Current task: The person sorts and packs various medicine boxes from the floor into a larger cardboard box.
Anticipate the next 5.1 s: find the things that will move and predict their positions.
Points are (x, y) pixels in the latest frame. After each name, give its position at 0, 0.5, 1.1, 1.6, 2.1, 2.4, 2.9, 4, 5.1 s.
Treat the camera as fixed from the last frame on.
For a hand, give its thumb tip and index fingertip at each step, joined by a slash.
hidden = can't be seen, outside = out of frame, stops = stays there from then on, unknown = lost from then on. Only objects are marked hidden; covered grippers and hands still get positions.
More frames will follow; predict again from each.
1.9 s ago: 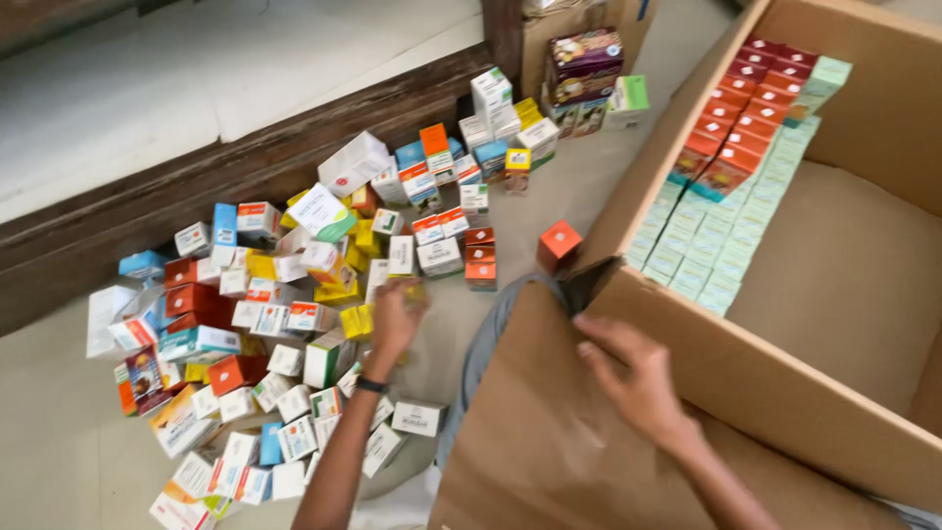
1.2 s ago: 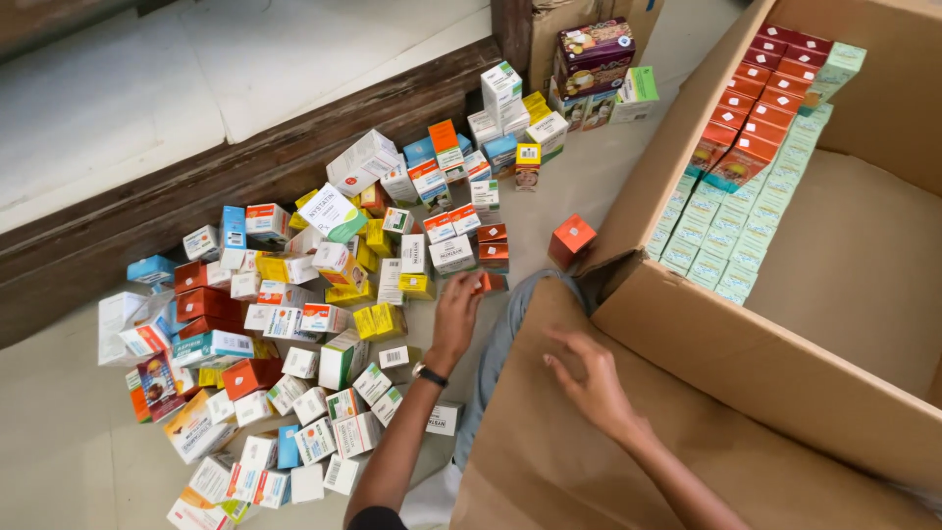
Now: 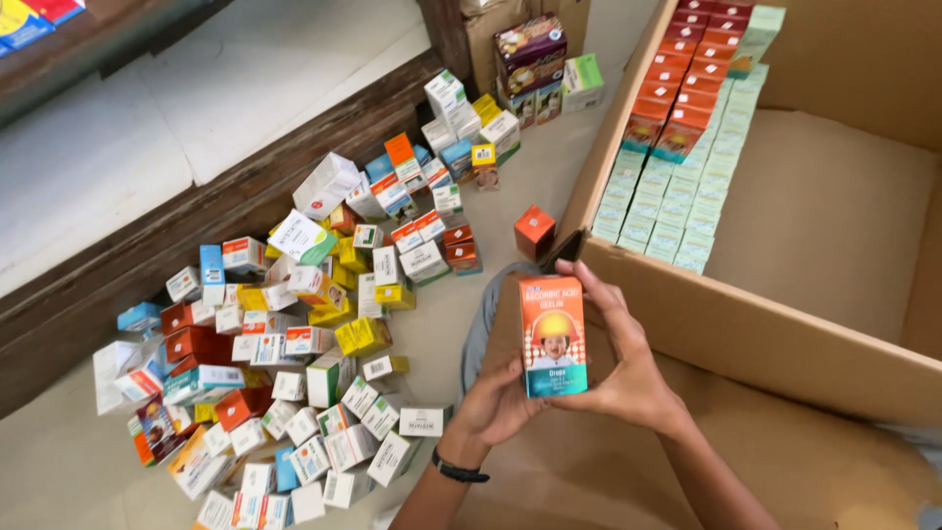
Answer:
orange Ceelin drops box: (553, 337) (566, 354) (678, 307) (676, 196) (700, 134) (669, 135) (651, 126) (642, 138) (642, 138)
orange Ceelin drops box: (464, 258) (464, 258) (464, 258) (464, 258) (464, 258) (464, 258) (464, 258) (454, 277) (619, 323)
left hand: (516, 356)/(552, 327) (546, 403)/(571, 344) (630, 325)/(637, 295) (699, 241)/(675, 200) (717, 145)/(718, 108) (663, 128)/(660, 128) (650, 139)/(643, 142) (454, 278)/(448, 253) (632, 277)/(624, 257)
right hand: (543, 392)/(579, 261) (560, 430)/(593, 284) (687, 323)/(669, 273) (672, 274)/(713, 188) (687, 166)/(702, 130) (654, 160)/(664, 139) (654, 166)/(645, 153) (690, 247)/(683, 225) (613, 389)/(670, 309)

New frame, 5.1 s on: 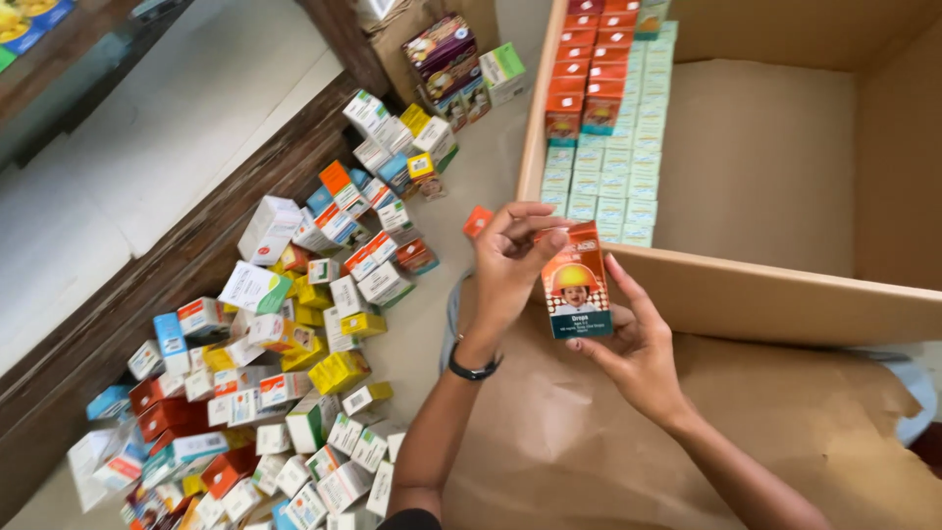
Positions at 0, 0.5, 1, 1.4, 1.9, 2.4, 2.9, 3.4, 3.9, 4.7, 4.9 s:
orange Ceelin drops box: (574, 281) (610, 287) (602, 295) (603, 284) (638, 274) (650, 244) (618, 89) (599, 96) (593, 105) (575, 126) (575, 126)
left hand: (562, 235)/(553, 218) (575, 253)/(630, 244) (564, 260)/(623, 248) (579, 274)/(594, 229) (592, 273)/(590, 235) (621, 257)/(606, 196) (631, 82)/(620, 38) (602, 118)/(604, 90) (596, 118)/(595, 88) (398, 199)/(383, 196) (400, 276)/(385, 258)
right hand: (574, 343)/(611, 257) (603, 343)/(640, 280) (600, 353)/(633, 310) (606, 353)/(628, 284) (674, 291)/(609, 299) (674, 281)/(630, 268) (603, 133)/(645, 83) (616, 140)/(605, 124) (600, 145)/(604, 125) (620, 141)/(623, 121) (614, 116)/(605, 99)

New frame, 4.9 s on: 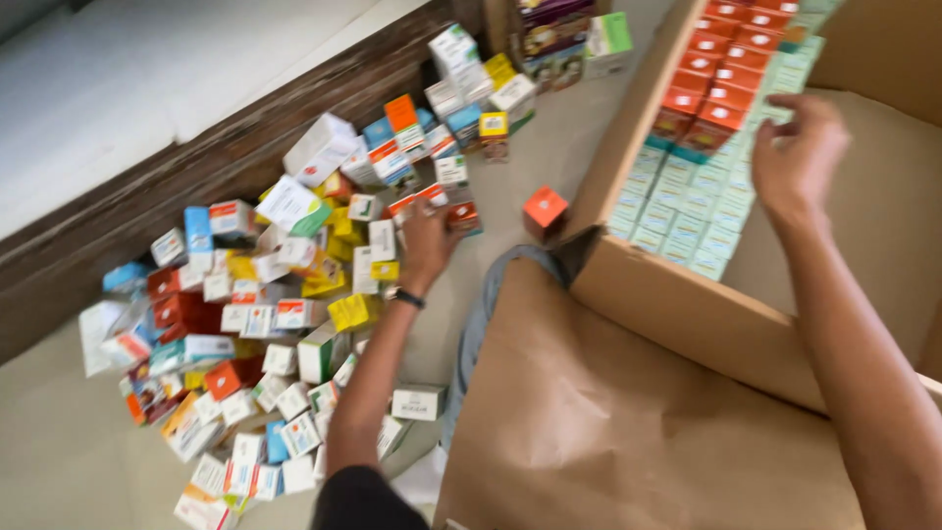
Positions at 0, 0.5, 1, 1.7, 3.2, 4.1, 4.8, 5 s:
orange Ceelin drops box: (462, 219) (483, 225) (563, 340) (571, 333) (600, 309) (693, 113) (693, 126) (689, 123)
left hand: (461, 232)/(450, 208) (478, 241)/(462, 214) (537, 328)/(543, 277) (531, 346)/(585, 324) (597, 376)/(570, 295) (680, 127)/(680, 88) (539, 269)/(537, 253) (526, 291)/(524, 274)
right hand: (772, 128)/(771, 105) (590, 310)/(583, 275) (557, 394)/(599, 291) (563, 391)/(625, 276) (605, 363)/(629, 291) (692, 129)/(710, 96) (676, 147)/(688, 130) (679, 147)/(683, 127)

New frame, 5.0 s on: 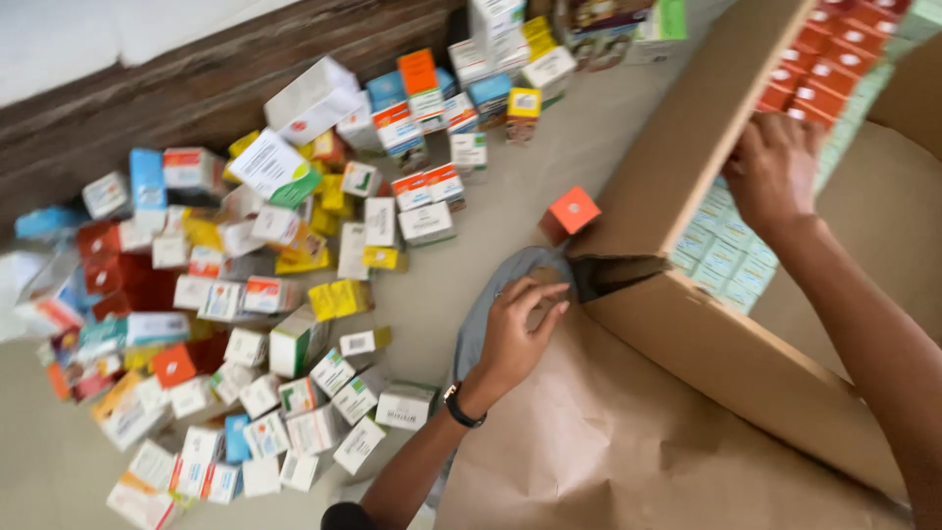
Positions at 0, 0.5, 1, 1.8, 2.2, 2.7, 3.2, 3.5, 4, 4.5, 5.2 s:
pair of yellow medicine boxes: (339, 299) (339, 299) (339, 299) (398, 281) (364, 287) (342, 305) stops
white and orange children's medicine box: (412, 191) (412, 191) (412, 191) (412, 191) (412, 191) (431, 174) (412, 156) (422, 253) (424, 278) (433, 289) (433, 289)
white and orange children's medicine box: (443, 183) (443, 183) (443, 183) (443, 183) (443, 183) (452, 170) (503, 179) (489, 221) (456, 252) (462, 267) (462, 267)
white Nystatin box: (425, 222) (425, 222) (425, 222) (425, 222) (425, 222) (425, 222) (425, 222) (425, 222) (425, 222) (437, 202) (443, 189)
white box with green corner: (468, 152) (468, 152) (468, 152) (468, 152) (468, 152) (468, 152) (468, 152) (468, 152) (468, 152) (468, 152) (484, 136)
left hand: (563, 305)/(563, 286) (468, 346)/(463, 328) (325, 288)/(311, 273) (408, 300)/(372, 245) (378, 293)/(340, 246) (431, 202)/(426, 157) (398, 163)/(384, 128) (407, 241)/(399, 211) (429, 291)/(415, 255) (425, 215)/(425, 185) (493, 162)/(502, 128)
right hand: (732, 162)/(744, 142) (713, 165)/(717, 131) (720, 328)/(727, 308) (554, 401)/(550, 378) (547, 374)/(543, 354) (481, 186)/(448, 151) (521, 167)/(528, 140) (505, 202)/(505, 180) (465, 266)/(444, 221) (481, 241)/(473, 210) (493, 241)/(488, 218)

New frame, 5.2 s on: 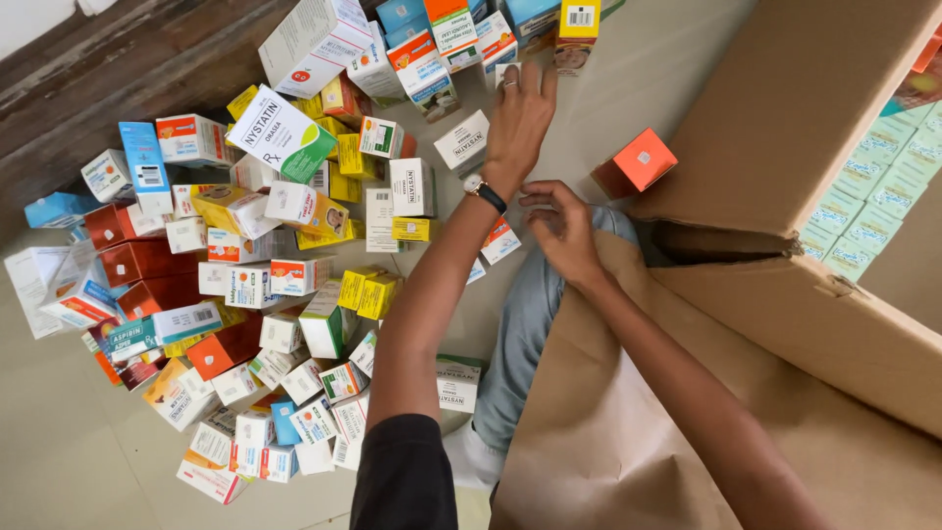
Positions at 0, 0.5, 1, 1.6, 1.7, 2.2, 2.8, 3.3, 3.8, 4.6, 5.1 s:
white box with green corner: (515, 78) (547, 94) (579, 111) stops
green and orange medicine box: (452, 26) (452, 26) (465, 25) (372, 146) (366, 207) (410, 348) (459, 333) stops
white, orange and blue medicine box: (496, 40) (496, 40) (504, 39) (518, 166) (523, 203) (501, 241) (499, 255) (499, 256) (508, 254) (518, 256) (539, 243)
white and orange children's medicine box: (225, 246) (225, 246) (225, 246) (225, 246) (225, 246) (225, 246) (225, 246) (225, 246) (228, 250) (201, 301) (479, 210)
left hand: (526, 109)/(538, 65) (546, 109)/(558, 73) (490, 34)/(449, 4) (383, 161)/(315, 119) (377, 217)/(302, 180) (432, 355)/(371, 319) (408, 336)/(371, 315) (186, 430)/(170, 435) (246, 252)/(209, 246) (189, 341)/(142, 295) (464, 207)/(483, 187)
right hand: (533, 217)/(526, 190) (541, 212)/(537, 191) (542, 88)/(526, 22) (552, 195)/(512, 137) (551, 229)/(510, 176) (533, 253)/(495, 222) (532, 264)/(497, 220) (532, 263)/(496, 223) (541, 262)/(506, 221) (548, 264)/(514, 225) (558, 248)/(551, 215)

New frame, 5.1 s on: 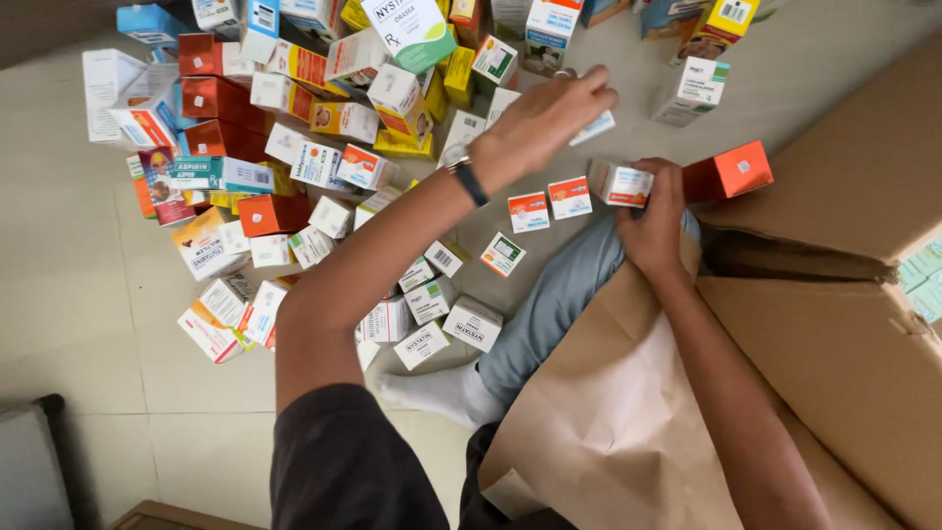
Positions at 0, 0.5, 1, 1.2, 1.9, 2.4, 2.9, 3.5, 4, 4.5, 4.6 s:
white, orange and blue medicine box: (623, 184) (642, 160) (672, 144) (648, 152) (679, 128) (692, 139) (686, 149) stops
white and orange children's medicine box: (592, 125) (564, 146) (554, 150) stops
white and orange children's medicine box: (362, 168) (362, 168) (362, 168) (362, 168) (362, 168) (350, 160) (508, 197) (620, 201) (607, 201) stops
larger white medicine box: (355, 56) (355, 56) (355, 56) (355, 56) (355, 56) (355, 56) (355, 56) (376, 55) (296, 98) (681, 163) (760, 97)
left hand: (578, 118)/(607, 103) (560, 151)/(578, 141) (519, 200)/(523, 167) (591, 202)/(604, 127) (492, 150)/(469, 123) (370, 160)/(326, 152) (519, 183)/(464, 124) (363, 84)/(373, 28) (344, 128)/(277, 92) (595, 273)/(582, 224) (577, 287)/(565, 242)
right hand: (628, 202)/(639, 164) (652, 178)/(690, 143) (663, 194)/(664, 174) (666, 201)/(657, 192) (678, 165)/(704, 135) (705, 178)/(729, 143) (520, 239)/(533, 148) (616, 222)/(623, 179) (624, 221)/(650, 156) (715, 195)/(738, 135) (774, 137)/(808, 73)

